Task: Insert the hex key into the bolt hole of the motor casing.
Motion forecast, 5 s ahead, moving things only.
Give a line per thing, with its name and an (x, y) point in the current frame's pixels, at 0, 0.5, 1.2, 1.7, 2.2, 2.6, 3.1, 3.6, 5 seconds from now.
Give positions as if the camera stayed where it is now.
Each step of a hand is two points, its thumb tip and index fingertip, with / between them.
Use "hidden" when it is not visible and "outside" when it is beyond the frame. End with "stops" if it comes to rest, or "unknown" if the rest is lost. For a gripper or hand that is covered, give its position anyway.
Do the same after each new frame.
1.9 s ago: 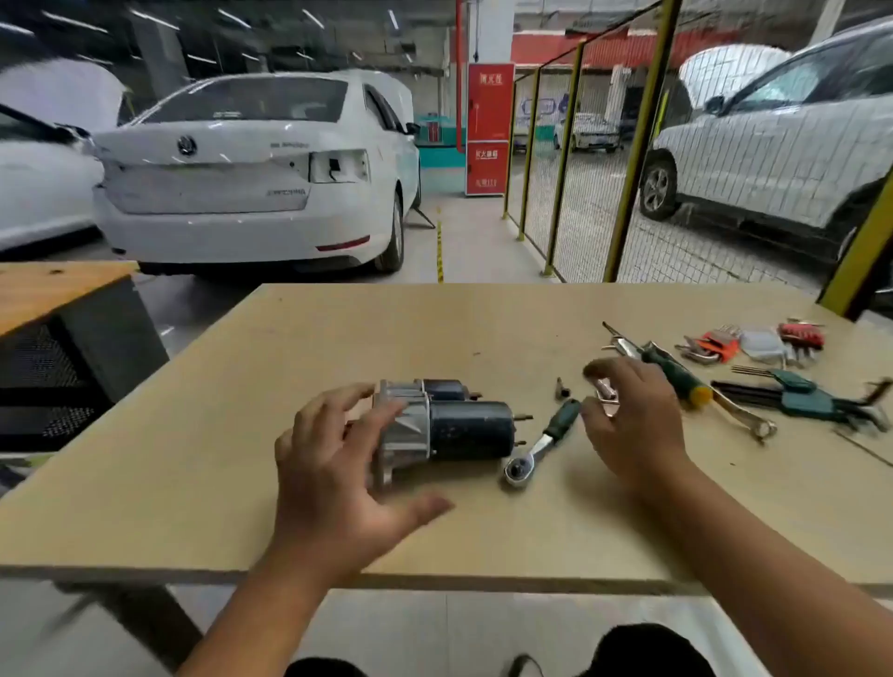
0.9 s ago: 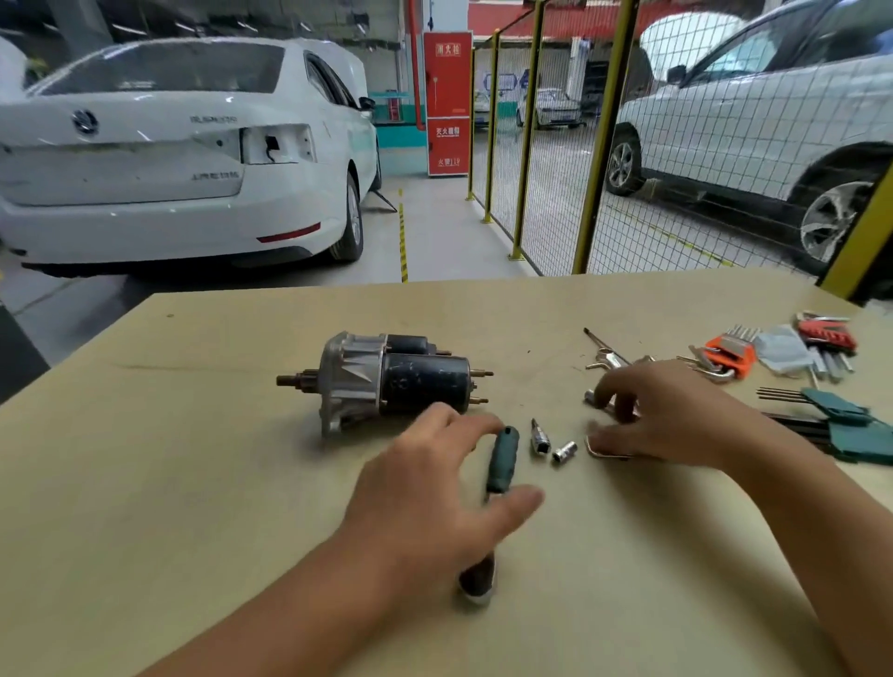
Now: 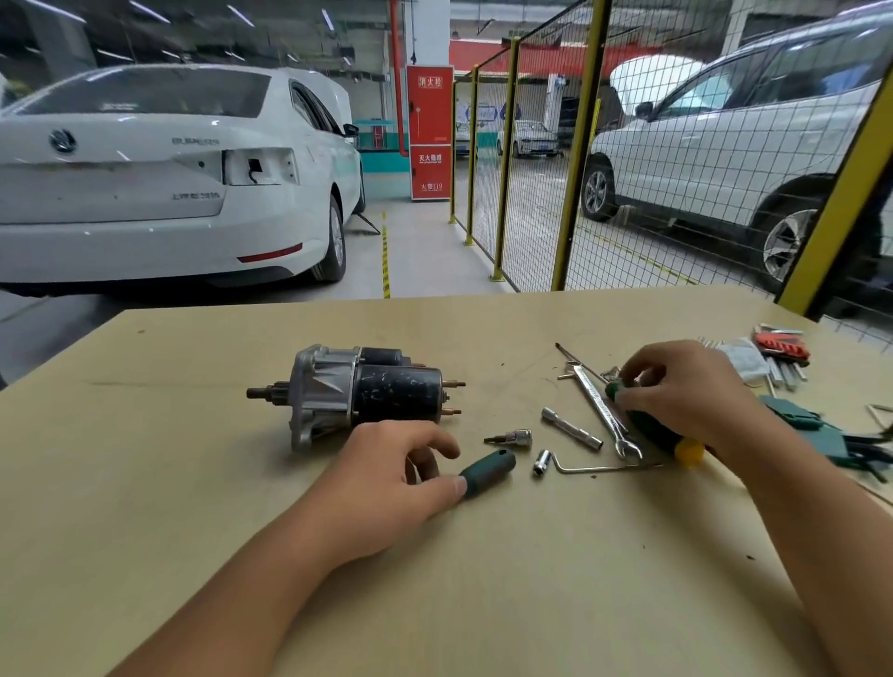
black and silver starter motor: (363, 394) (363, 394) (363, 394) (363, 394) (363, 394) (363, 394) (363, 394) (365, 394) (374, 415)
silver hex key: (593, 470) (593, 470) (593, 470) (593, 470) (559, 462) (579, 464) (603, 428) (576, 417) (555, 390)
green and yellow screwdriver: (645, 422) (624, 383) (617, 372) (619, 383) (641, 400) stops
silver combination wrench: (604, 410) (604, 410) (591, 365) (596, 392) (594, 413) stops
left hand: (464, 478)/(461, 453) (459, 459)/(457, 447) (451, 457)/(448, 449) (458, 461)/(456, 453) (460, 461)/(458, 447) (454, 459)/(452, 447) (399, 397)/(402, 396) (281, 391)/(301, 379) (344, 388)/(356, 379)
right hand: (612, 394)/(622, 381) (611, 387)/(612, 385) (594, 369)/(616, 393) (591, 393)/(615, 399) (549, 460)/(563, 451) (587, 465)/(593, 459) (583, 405)/(578, 414) (564, 404)/(545, 391) (555, 361)/(547, 373)

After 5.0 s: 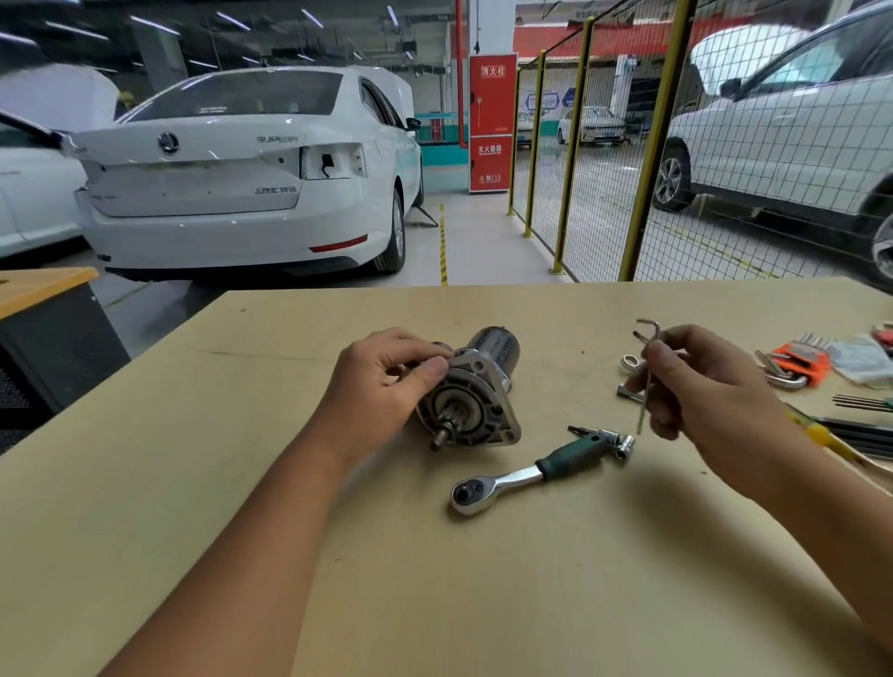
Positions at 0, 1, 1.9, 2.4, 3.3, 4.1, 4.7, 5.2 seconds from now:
black and silver starter motor: (472, 391) (506, 379) (510, 372) (488, 335) (491, 339) (479, 345) (483, 346) (492, 339)
silver hex key: (646, 380) (523, 385) (535, 387) (516, 343) (521, 341) (512, 345) (514, 345) (527, 353)
left hand: (438, 366)/(450, 357) (485, 372)/(488, 365) (507, 381)/(510, 356) (497, 350)/(489, 330) (495, 359)/(503, 348) (506, 370)/(463, 325) (505, 371)/(464, 327) (515, 365)/(508, 328)
right hand: (652, 348)/(643, 361) (551, 402)/(555, 418) (551, 399)/(547, 417) (529, 356)/(531, 374) (543, 337)/(530, 392) (542, 348)/(552, 405) (533, 354)/(549, 404) (540, 356)/(562, 373)

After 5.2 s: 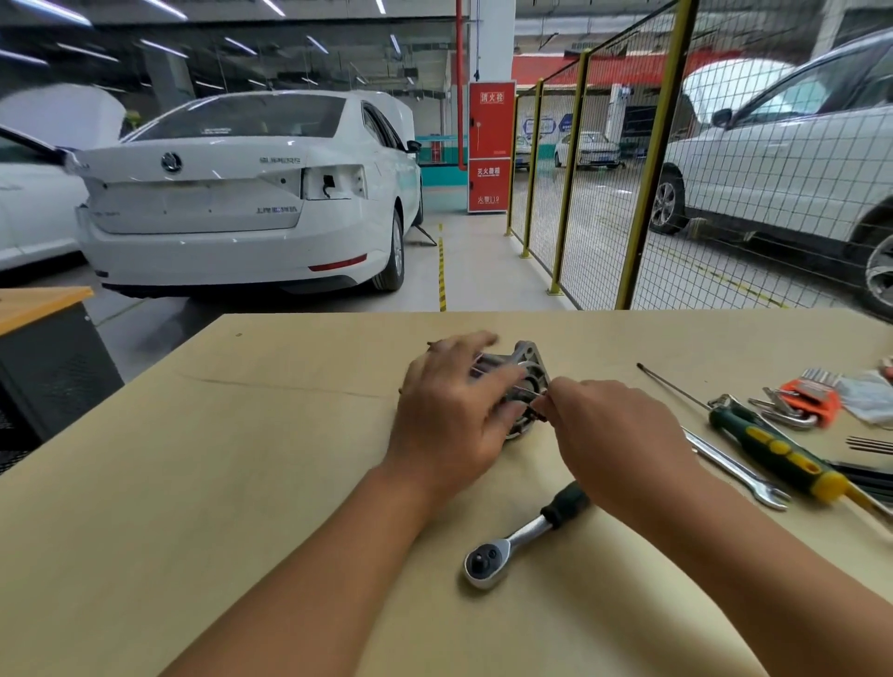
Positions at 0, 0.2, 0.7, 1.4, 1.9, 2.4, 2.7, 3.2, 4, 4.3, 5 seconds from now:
black and silver starter motor: (495, 380) (495, 373) (490, 375) (495, 380) (493, 384) (501, 390) (553, 402) stops
silver hex key: (534, 402) (544, 401) (545, 412) (532, 404) (629, 367) (649, 437) stops
dark steel hex key: hidden hidden hidden hidden hidden hidden hidden hidden (832, 393) (832, 393) (759, 383)
green and yellow screwdriver: (760, 441) (760, 441) (760, 441) (760, 441) (760, 441) (760, 441) (760, 441) (706, 428) (724, 421) (793, 403) (721, 374)
silver offset ring wrench: (858, 498) (858, 498) (858, 498) (858, 498) (858, 498) (858, 498) (881, 500) (787, 479) (765, 415) stops
left hand: (518, 403)/(511, 364) (527, 401)/(532, 391) (498, 392)/(518, 390) (522, 411)/(508, 363) (497, 396)/(474, 358) (513, 416)/(480, 377) (574, 440)/(539, 383) (559, 458)/(546, 387) stops
right hand: (544, 395)/(568, 414) (529, 407)/(569, 430) (532, 429)/(570, 469) (545, 409)/(577, 443) (647, 377)/(670, 397) (777, 365)/(800, 367) (853, 503)/(885, 499) (746, 485)/(781, 494) (714, 439)/(757, 456) (770, 414)/(815, 451) (702, 426)/(710, 421)

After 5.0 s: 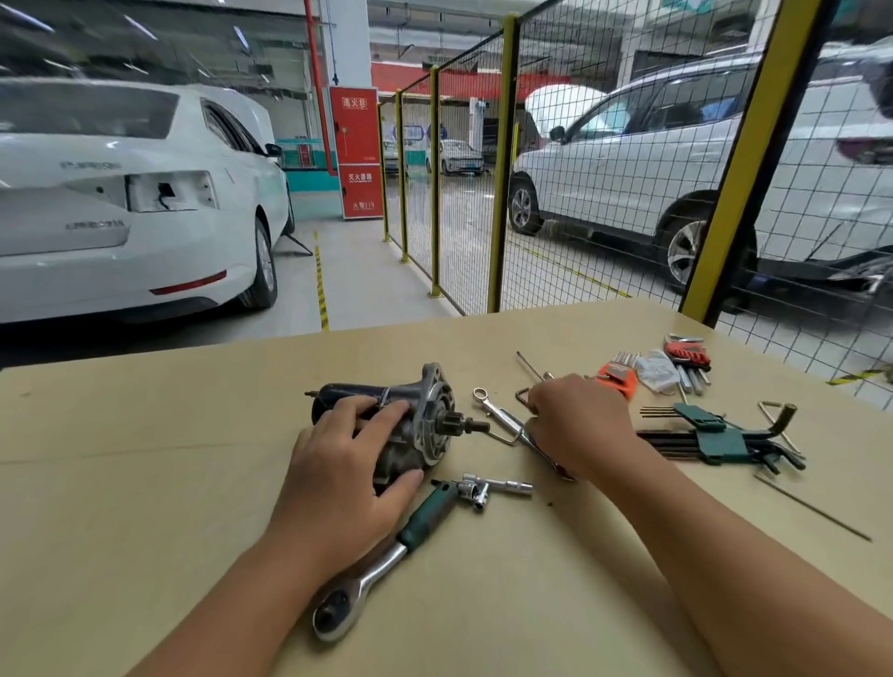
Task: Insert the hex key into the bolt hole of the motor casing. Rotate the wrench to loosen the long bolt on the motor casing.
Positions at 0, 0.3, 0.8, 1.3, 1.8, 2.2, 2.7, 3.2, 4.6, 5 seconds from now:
black and silver starter motor: (398, 422) (398, 419) (396, 422) (332, 430) (316, 423) (315, 426) (322, 429) (325, 426) (318, 425) (318, 425)
dark steel hex key: (525, 401) (497, 410) (501, 428) (352, 403) (327, 435) (313, 439) (304, 453) (298, 438) (289, 441) (298, 443)
green and yellow screwdriver: (537, 375) (582, 430) stops
left hand: (415, 481)/(396, 409) (417, 479)/(399, 407) (413, 475)/(399, 402) (351, 474)/(339, 404) (355, 450)/(318, 402) (351, 443)/(323, 403) (355, 446)/(337, 403) (357, 441)/(341, 404) (349, 437)/(364, 416) (356, 425)/(362, 412)
right hand: (537, 419)/(543, 413) (535, 416)/(539, 415) (550, 443)/(556, 443) (440, 373)/(453, 367) (401, 420)/(405, 445) (390, 426)/(390, 445) (395, 430)/(405, 450) (391, 429)/(408, 449) (428, 375)/(420, 425) (417, 393)/(422, 424)

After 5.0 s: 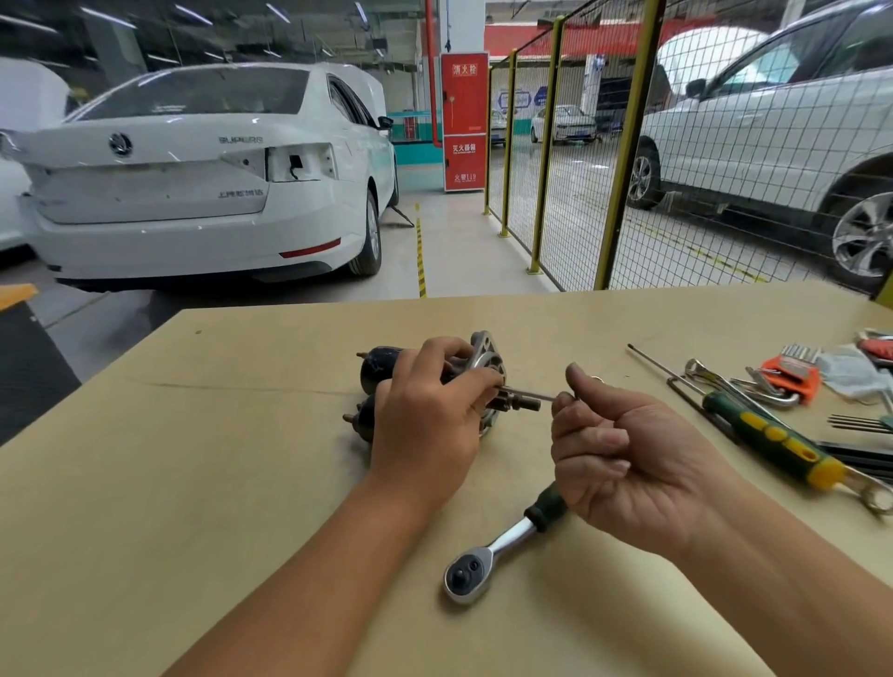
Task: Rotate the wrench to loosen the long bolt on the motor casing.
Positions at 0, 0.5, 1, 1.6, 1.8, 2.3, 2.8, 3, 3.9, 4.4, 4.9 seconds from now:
black and silver starter motor: (446, 387) (444, 387) (442, 383) (445, 385) (444, 384) (445, 385) (445, 386) (445, 387) (456, 395) (464, 398) (464, 398)
dark steel hex key: (537, 395) (532, 389) (515, 400) (523, 388) (515, 388) (527, 390) (520, 397) (508, 395) (533, 401) stops
left hand: (484, 392)/(492, 378) (476, 387)/(479, 372) (474, 392)/(435, 354) (472, 395)/(441, 360) (469, 397)/(441, 362) (471, 396)/(441, 361) (471, 395)/(438, 359) (470, 393)/(436, 360) (499, 413)/(436, 402) (511, 415)/(457, 381) (509, 415)/(460, 374)
right hand: (566, 363)/(572, 398) (543, 401)/(541, 428) (546, 388)/(548, 411) (557, 390)/(564, 384) (545, 389)/(555, 390) (562, 356)/(543, 412) (524, 403)/(529, 435) (531, 387)/(527, 427) (543, 402)/(550, 410) (544, 396)/(553, 407) (536, 402)/(547, 404)

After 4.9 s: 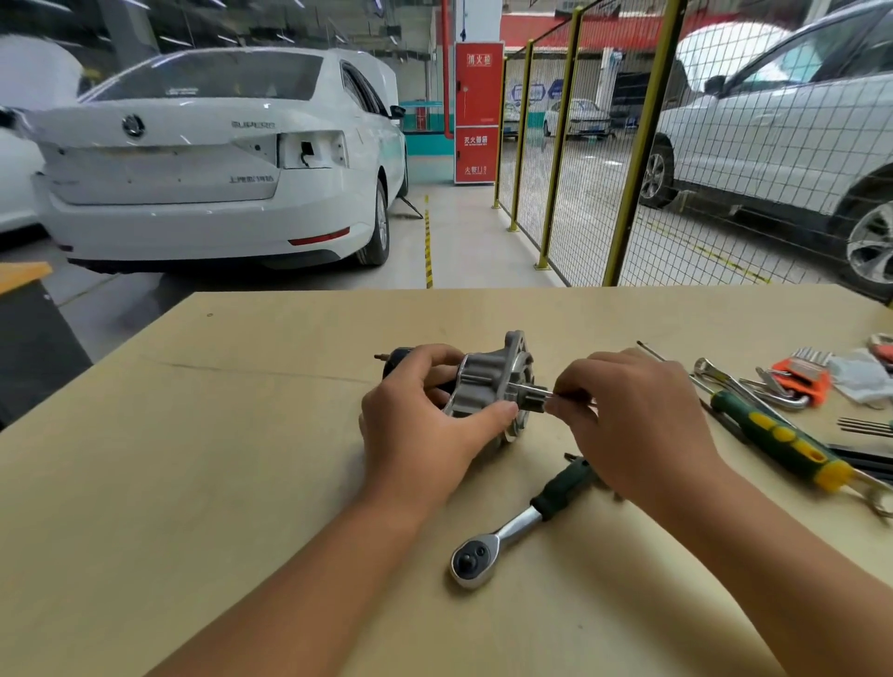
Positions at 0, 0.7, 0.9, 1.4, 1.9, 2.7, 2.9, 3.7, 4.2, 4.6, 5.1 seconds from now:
black and silver starter motor: (474, 387) (463, 401) (463, 400) (475, 390) stops
left hand: (519, 405)/(471, 363) (426, 369)/(441, 367) (417, 372)/(437, 370) (480, 392)/(492, 375) stops
right hand: (546, 393)/(556, 396) (550, 388)/(563, 391) (555, 384)/(558, 399) (543, 398)/(552, 399) (553, 396)/(558, 396) (543, 401)/(554, 402) (548, 390)/(557, 418) (556, 388)/(560, 397) (556, 387)/(560, 399) (561, 394)/(565, 400) (563, 385)/(561, 397)

